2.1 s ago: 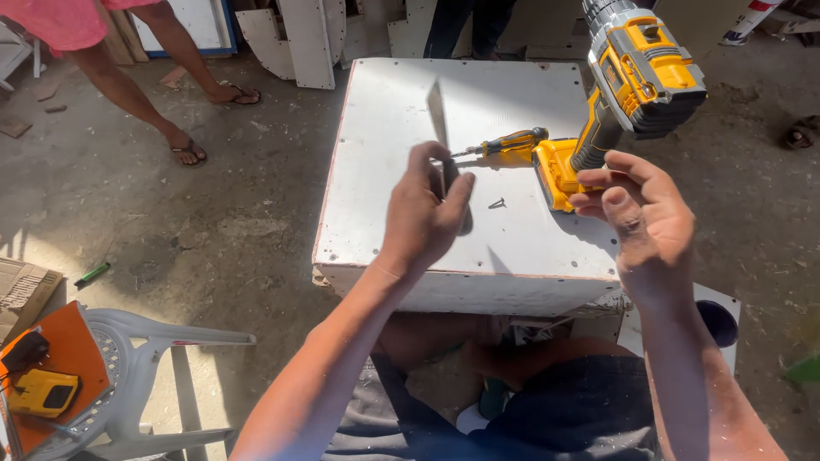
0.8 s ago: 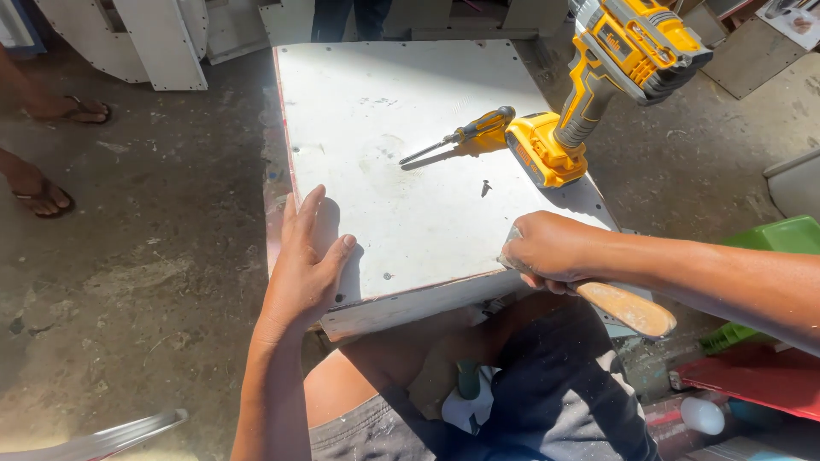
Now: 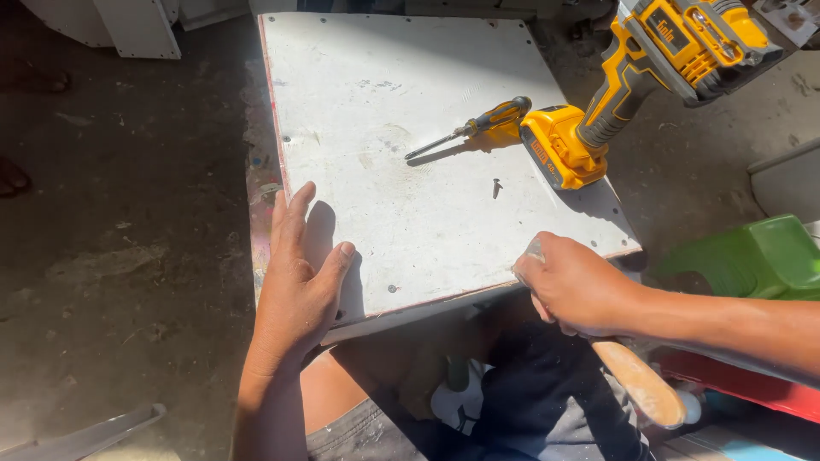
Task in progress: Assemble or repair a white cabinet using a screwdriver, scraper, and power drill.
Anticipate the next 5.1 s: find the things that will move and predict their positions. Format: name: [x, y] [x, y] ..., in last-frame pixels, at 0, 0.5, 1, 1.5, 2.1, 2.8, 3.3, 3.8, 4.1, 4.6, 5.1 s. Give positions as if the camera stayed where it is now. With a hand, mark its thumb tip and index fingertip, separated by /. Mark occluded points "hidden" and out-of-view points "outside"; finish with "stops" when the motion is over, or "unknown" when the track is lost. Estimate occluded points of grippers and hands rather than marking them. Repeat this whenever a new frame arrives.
metal scraper with wooden handle: [600, 341] [578, 253] [589, 230] [622, 248] [619, 311] [624, 277] [622, 290] [668, 299] [663, 332] [675, 310] [616, 385]
left hand: [348, 247]/[313, 183] [341, 248]/[304, 190] [342, 247]/[305, 189] [339, 243]/[305, 186] [340, 245]/[300, 187] [335, 250]/[309, 186] [333, 249]/[300, 187] [353, 256]/[331, 206] [499, 286]/[514, 275] [506, 282]/[512, 270] [492, 262]/[488, 274]
right hand: [524, 261]/[536, 274] [587, 265]/[545, 246] [571, 241]/[544, 252] [570, 276]/[563, 274] [543, 270]/[545, 284] [518, 253]/[537, 265] [525, 270]/[543, 273] [619, 215]/[618, 251] [615, 261]/[601, 269] [640, 253]/[617, 264] [586, 348]/[576, 362]

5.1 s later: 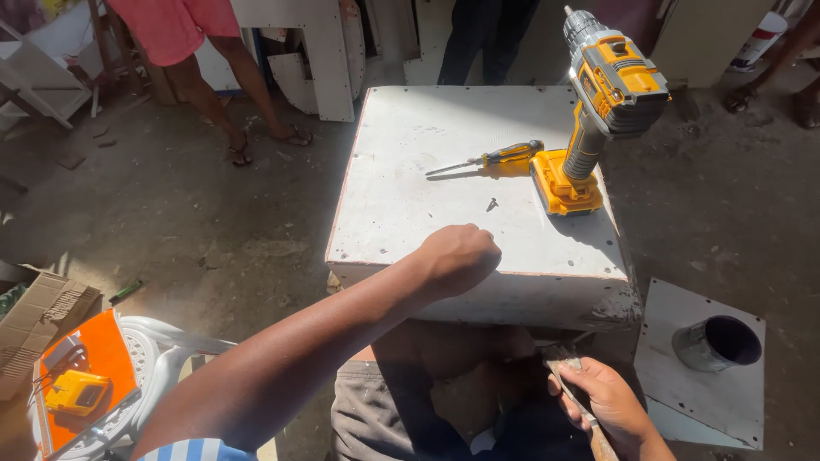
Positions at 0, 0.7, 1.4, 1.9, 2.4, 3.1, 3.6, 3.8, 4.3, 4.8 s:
metal scraper with wooden handle: [583, 410] [577, 412] [588, 303] [573, 257] [575, 253] [570, 313] [557, 194] [557, 304] [550, 194] [551, 299]
left hand: [467, 255]/[467, 267] [463, 244]/[471, 247] [423, 240]/[427, 220] [363, 207]/[348, 175] [356, 205]/[345, 172] [358, 206]/[346, 169] [357, 208]/[345, 172] [353, 205]/[343, 170] stops
right hand: [560, 364]/[548, 376] [558, 372]/[541, 379] [573, 302]/[557, 305] [540, 265]/[527, 266] [529, 257]/[513, 261] [497, 259]/[506, 280] [490, 251]/[499, 250] [487, 253]/[503, 270] [481, 251]/[496, 249] [519, 204]/[517, 231]

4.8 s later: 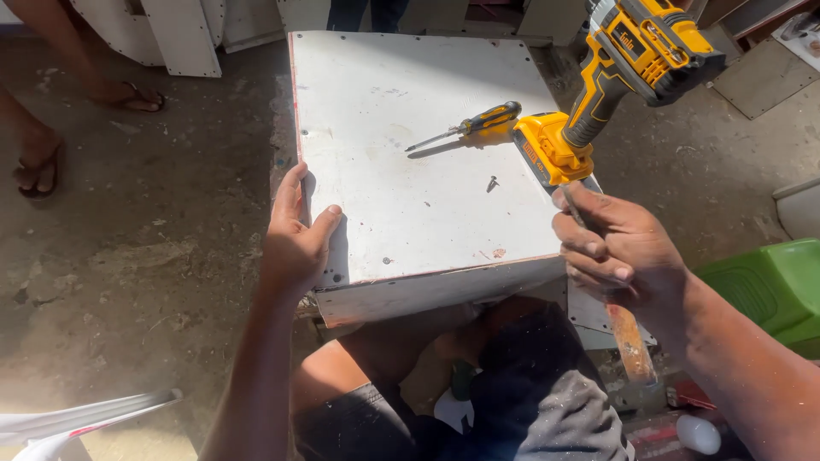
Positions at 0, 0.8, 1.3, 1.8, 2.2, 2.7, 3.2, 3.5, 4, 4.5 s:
metal scraper with wooden handle: [607, 288] [416, 178] [418, 185] stops
yellow and black cordless drill: [602, 90] [602, 90] [602, 90] [635, 89] [735, 219] [702, 260] [714, 233] [696, 204] [690, 183] [665, 184]
small black screw: [492, 183] [492, 183] hidden hidden hidden [510, 217] [528, 226] [520, 242] [507, 247] [507, 254]
left hand: [332, 209]/[304, 163] [494, 286]/[499, 284] [493, 181]/[482, 169] [472, 161]/[471, 153] [500, 186]/[502, 164] [504, 219]/[514, 187] [520, 227]/[540, 208] [508, 241]/[537, 219] [502, 250]/[519, 222] [499, 226]/[528, 167]
right hand: [567, 188]/[576, 222] [413, 211]/[396, 199] [596, 125]/[614, 105] [638, 66]/[650, 61] [729, 230]/[703, 184] [678, 276]/[661, 222] [686, 259]/[652, 213] [766, 217]/[742, 199] [661, 226]/[704, 234] [663, 221]/[632, 225]

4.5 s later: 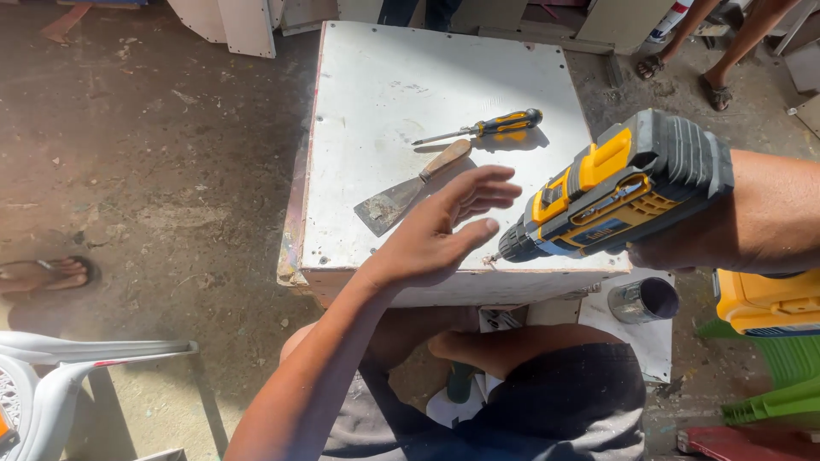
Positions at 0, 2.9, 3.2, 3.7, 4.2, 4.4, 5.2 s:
metal scraper with wooden handle: [416, 183] [416, 183] [416, 183] [416, 183] [416, 183] [416, 183] [345, 148]
yellow and black cordless drill: [660, 211] [641, 191] [623, 185] [711, 176] [809, 166] [775, 142] [482, 106]
left hand: [477, 230]/[515, 176] [664, 193]/[598, 150] [558, 199]/[529, 126] [485, 270]/[492, 258] [481, 271]/[473, 271] [429, 219]/[420, 211] [349, 145]/[361, 134]
right hand: [648, 250]/[618, 249] [774, 227]/[760, 220] [627, 224]/[611, 211] unknown

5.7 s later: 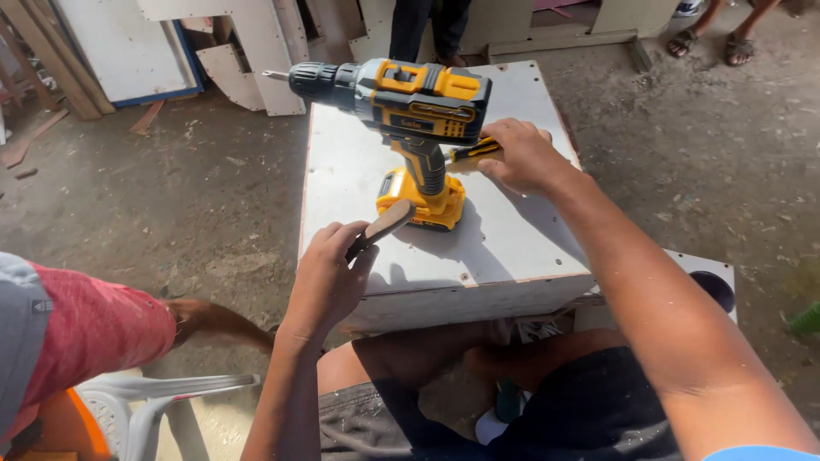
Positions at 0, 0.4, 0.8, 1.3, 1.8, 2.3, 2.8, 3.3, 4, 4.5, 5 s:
metal scraper with wooden handle: [363, 241] [332, 224] [352, 230] [346, 243] stops
yellow and black screwdriver: [471, 151] [693, 140] [671, 188] [613, 186] [601, 188] [597, 178] [597, 183] [587, 185] [588, 186] [582, 187] [590, 187]
left hand: [371, 251]/[370, 228] [342, 228]/[316, 200] [393, 232]/[339, 198] [572, 244]/[582, 223] [572, 243]/[565, 248] [577, 241]/[561, 241] [580, 240]/[562, 245] [578, 242]/[578, 232] [579, 239]/[575, 245] [580, 238]/[580, 238] [583, 237]/[577, 245]
right hand: [478, 154]/[481, 139] [731, 98]/[762, 66] [753, 108]/[681, 113] [658, 121]/[607, 133] [647, 109]/[601, 150] [631, 106]/[610, 116] [591, 122]/[588, 117] [560, 159]/[577, 139] [568, 173]/[621, 145] [566, 168]/[639, 149] [570, 154]/[615, 144]

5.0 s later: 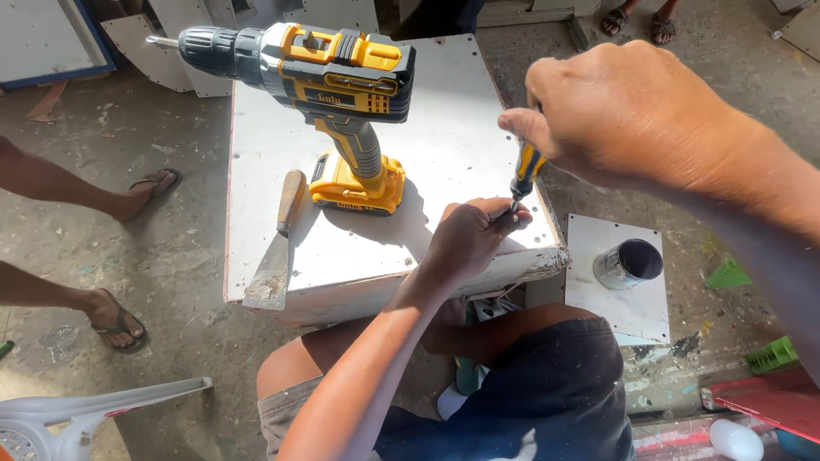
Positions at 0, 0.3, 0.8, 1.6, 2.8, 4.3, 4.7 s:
yellow and black screwdriver: [528, 164] [536, 159] [528, 159] [530, 150] [546, 152] [528, 152] [538, 144]
left hand: [526, 215]/[520, 223] [523, 214]/[522, 221] [521, 213]/[520, 216] [522, 216]/[521, 204] [534, 216]/[508, 223] [530, 213]/[526, 199] [539, 212]/[510, 216]
right hand: [507, 130]/[551, 119] [508, 123]/[558, 117] [505, 116]/[563, 119] [502, 111]/[567, 101] [494, 111]/[553, 102] [520, 116]/[524, 104] [508, 100]/[571, 109]

